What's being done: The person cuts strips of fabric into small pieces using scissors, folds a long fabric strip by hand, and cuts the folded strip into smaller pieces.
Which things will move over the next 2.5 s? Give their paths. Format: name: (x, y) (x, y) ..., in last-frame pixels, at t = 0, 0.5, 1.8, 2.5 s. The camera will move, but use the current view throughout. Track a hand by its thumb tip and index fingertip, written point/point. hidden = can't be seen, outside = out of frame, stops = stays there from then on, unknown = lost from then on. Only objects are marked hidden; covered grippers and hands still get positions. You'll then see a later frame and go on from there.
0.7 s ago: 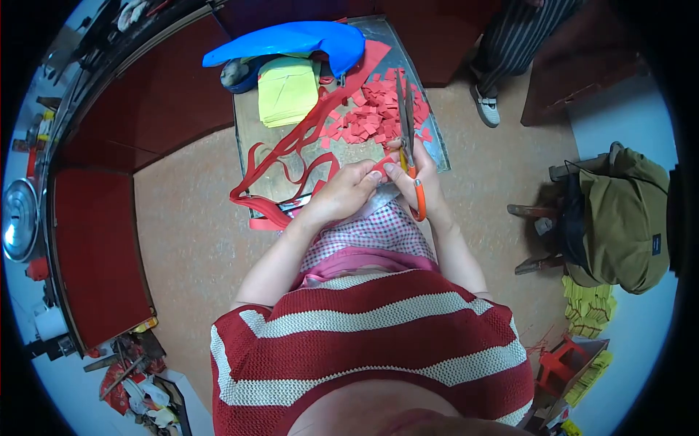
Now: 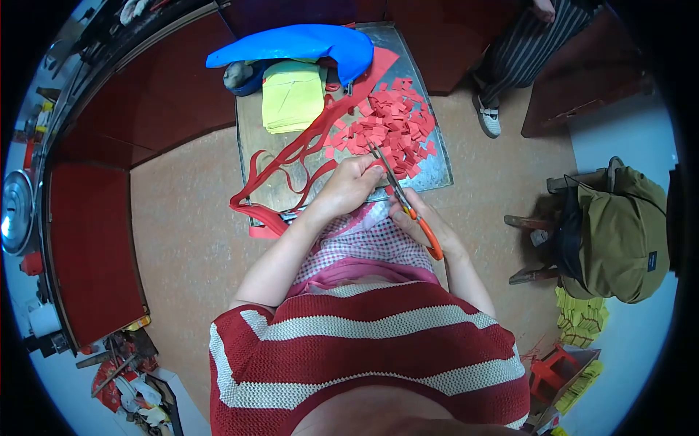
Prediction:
right hand: (391, 216)/(394, 202) (390, 196)/(390, 199) (394, 216)/(392, 210) (387, 195)/(392, 204)

